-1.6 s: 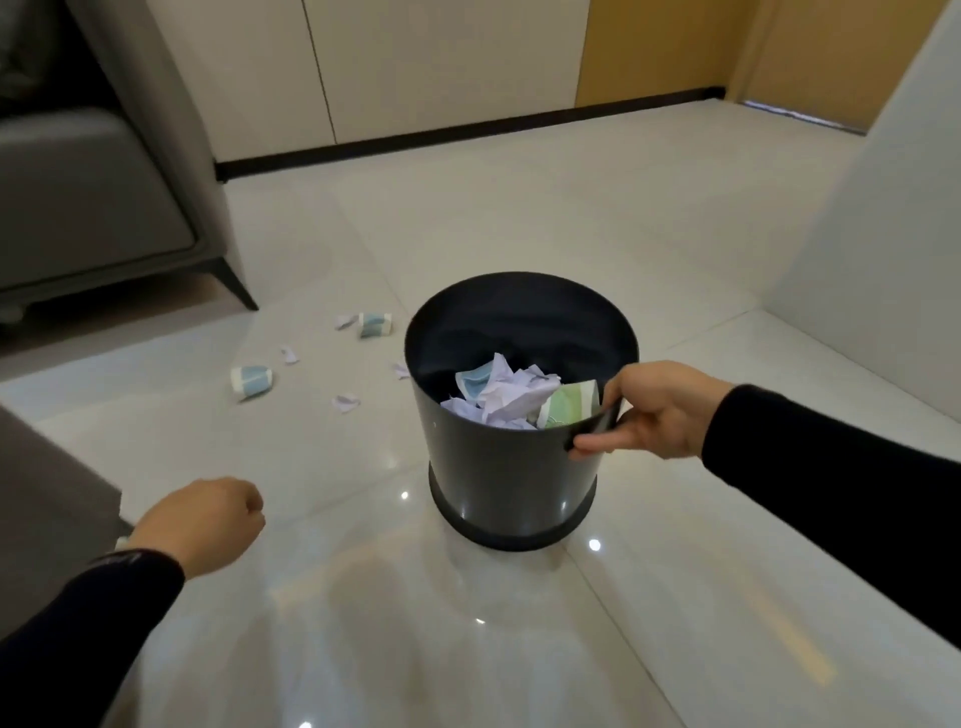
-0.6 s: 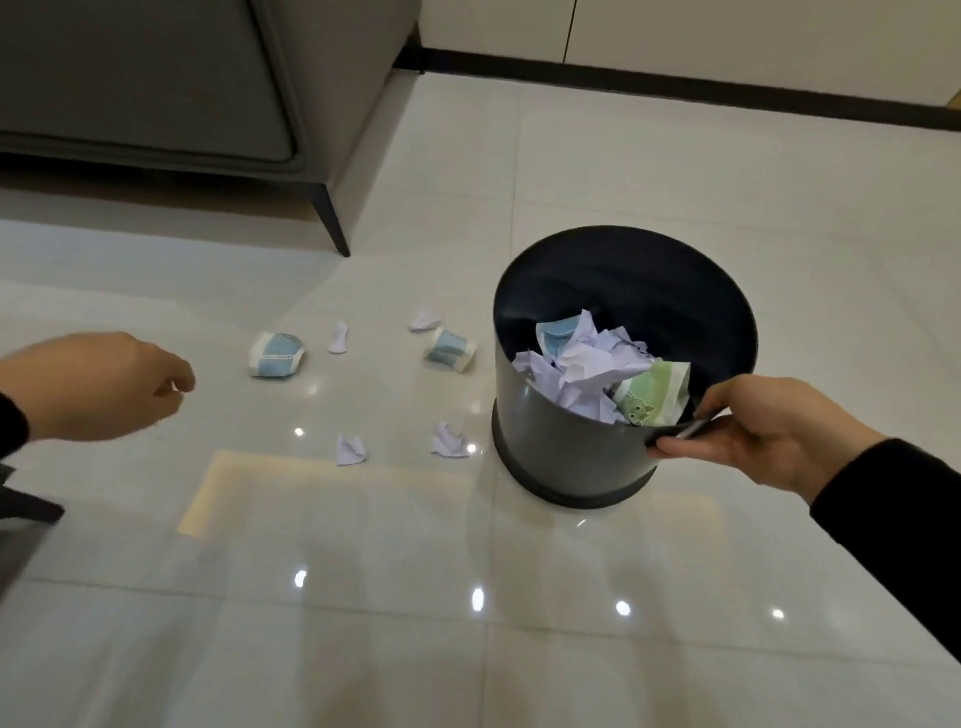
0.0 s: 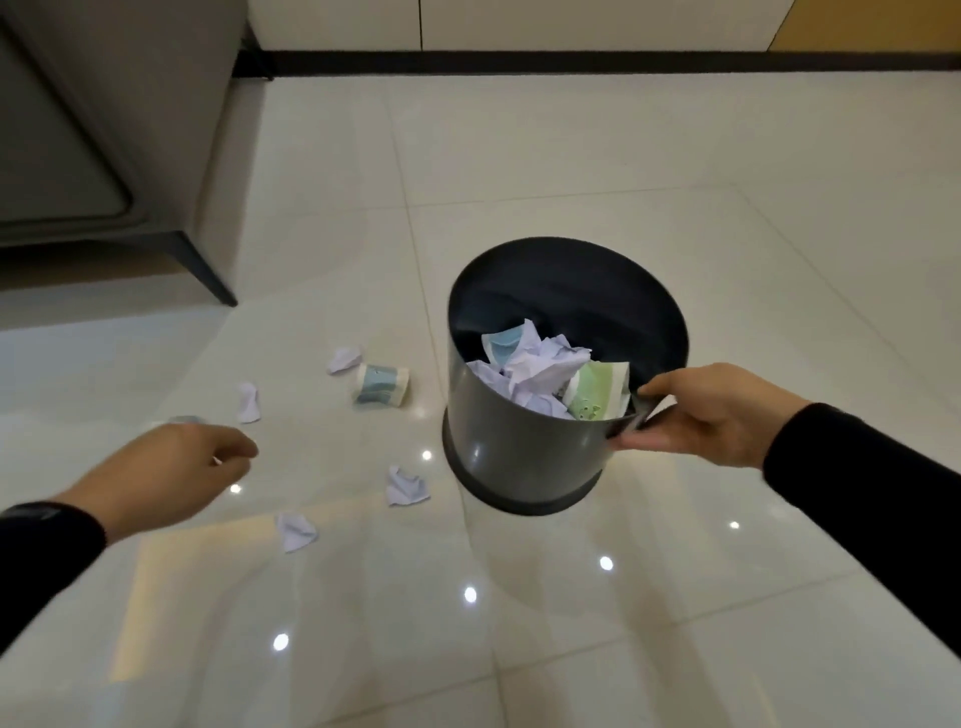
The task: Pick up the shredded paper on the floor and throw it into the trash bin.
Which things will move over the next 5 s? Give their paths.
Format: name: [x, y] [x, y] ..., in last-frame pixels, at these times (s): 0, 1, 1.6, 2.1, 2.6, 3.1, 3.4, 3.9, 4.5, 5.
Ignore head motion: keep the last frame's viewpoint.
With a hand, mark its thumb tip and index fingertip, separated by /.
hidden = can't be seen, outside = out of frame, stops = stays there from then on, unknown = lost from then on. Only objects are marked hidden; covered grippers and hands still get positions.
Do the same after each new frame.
crushed blue paper cup: [186, 422] [200, 457] [194, 458] [214, 451] [315, 534] [260, 480] [250, 429] [209, 461] [273, 446] [350, 234]
blue and white paper cup: [381, 386] [381, 386] [381, 386] [381, 386] [381, 386] [376, 384] [372, 383] [358, 385] [400, 484] [411, 290]
narrow white paper scrap: [248, 402] [248, 402] [247, 397] [338, 364] [340, 332] [305, 335] [368, 329] [363, 368] [409, 459] [419, 227]
small white paper scrap: [344, 360] [344, 360] [344, 360] [344, 360] [344, 360] [311, 344] hidden hidden hidden hidden
folded white paper scrap: [296, 531] [296, 531] [296, 531] [296, 531] [267, 527] [237, 523] [239, 472] [195, 511] [254, 492] [324, 311]
crumpled white paper scrap: [405, 486] [405, 486] [405, 486] [405, 486] [405, 486] [405, 486] [405, 486] [405, 486] [403, 506] hidden
left hand: [239, 463]/[258, 461] [186, 478]/[186, 429] [171, 474]/[174, 464] [216, 456]/[193, 480] [293, 526]/[311, 527] [216, 506]/[243, 487] [235, 452]/[246, 438] [189, 489]/[201, 482] [250, 466]/[263, 464] [338, 273]/[341, 277]
right hand: [642, 399]/[634, 407] [250, 424]/[233, 423] [257, 393]/[263, 390] [348, 373]/[355, 363] [332, 338]/[346, 331] [305, 341]/[314, 339] [336, 343]/[377, 348] [352, 390]/[362, 386] [399, 478]/[405, 478] [390, 265]/[411, 266]

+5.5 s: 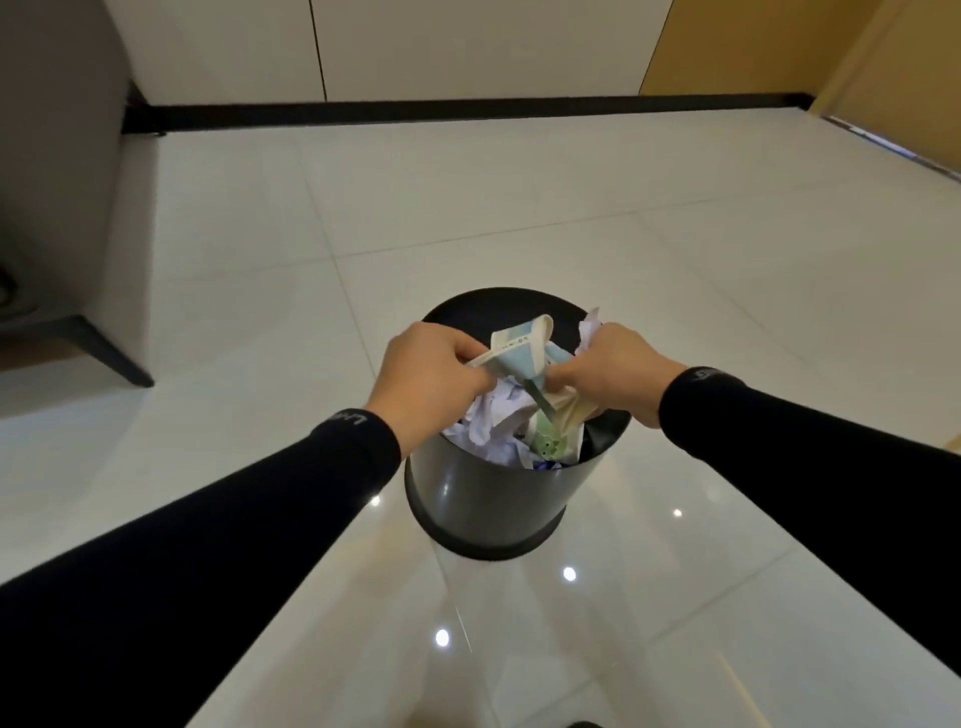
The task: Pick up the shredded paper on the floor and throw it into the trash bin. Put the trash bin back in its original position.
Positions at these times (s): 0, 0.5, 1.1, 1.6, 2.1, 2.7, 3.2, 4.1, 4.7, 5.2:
dark round trash bin: [508, 435] [508, 435] [404, 345] hidden hidden hidden hidden hidden hidden hidden
left hand: [494, 378]/[503, 368] [431, 333]/[440, 314] outside/[1, 230] unknown
right hand: [537, 380]/[562, 372] [616, 422]/[635, 428] [522, 349]/[469, 326] unknown

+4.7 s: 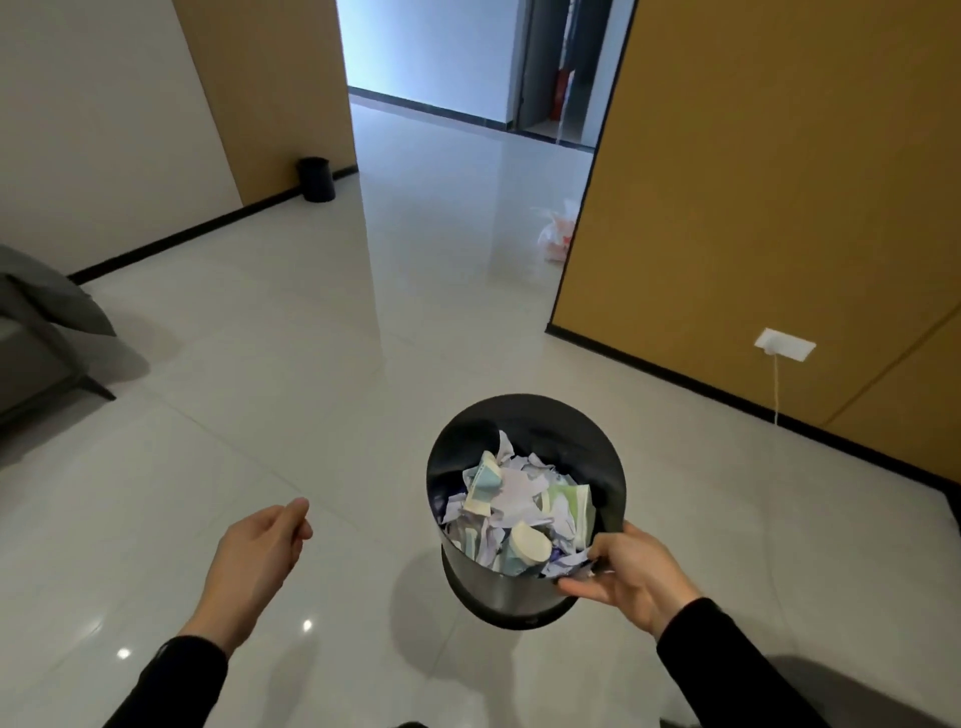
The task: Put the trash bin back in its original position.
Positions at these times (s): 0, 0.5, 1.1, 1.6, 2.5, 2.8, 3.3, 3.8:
dark round trash bin: [522, 507] [489, 286] [480, 194] [479, 163] [553, 183] [559, 210] [545, 259] [542, 272]
left hand: [303, 502]/[303, 545] [372, 256]/[375, 274] [399, 156]/[401, 168] [422, 122]/[420, 129] [537, 140]/[530, 143] [554, 173]/[547, 172] [550, 224]/[543, 221] [548, 228]/[542, 225]
right hand: [592, 565]/[573, 527] [526, 303]/[519, 295] [503, 204]/[499, 204] [489, 171]/[489, 172] [537, 186]/[546, 193] [541, 208]/[550, 215] [528, 254]/[536, 263] [523, 267]/[532, 276]

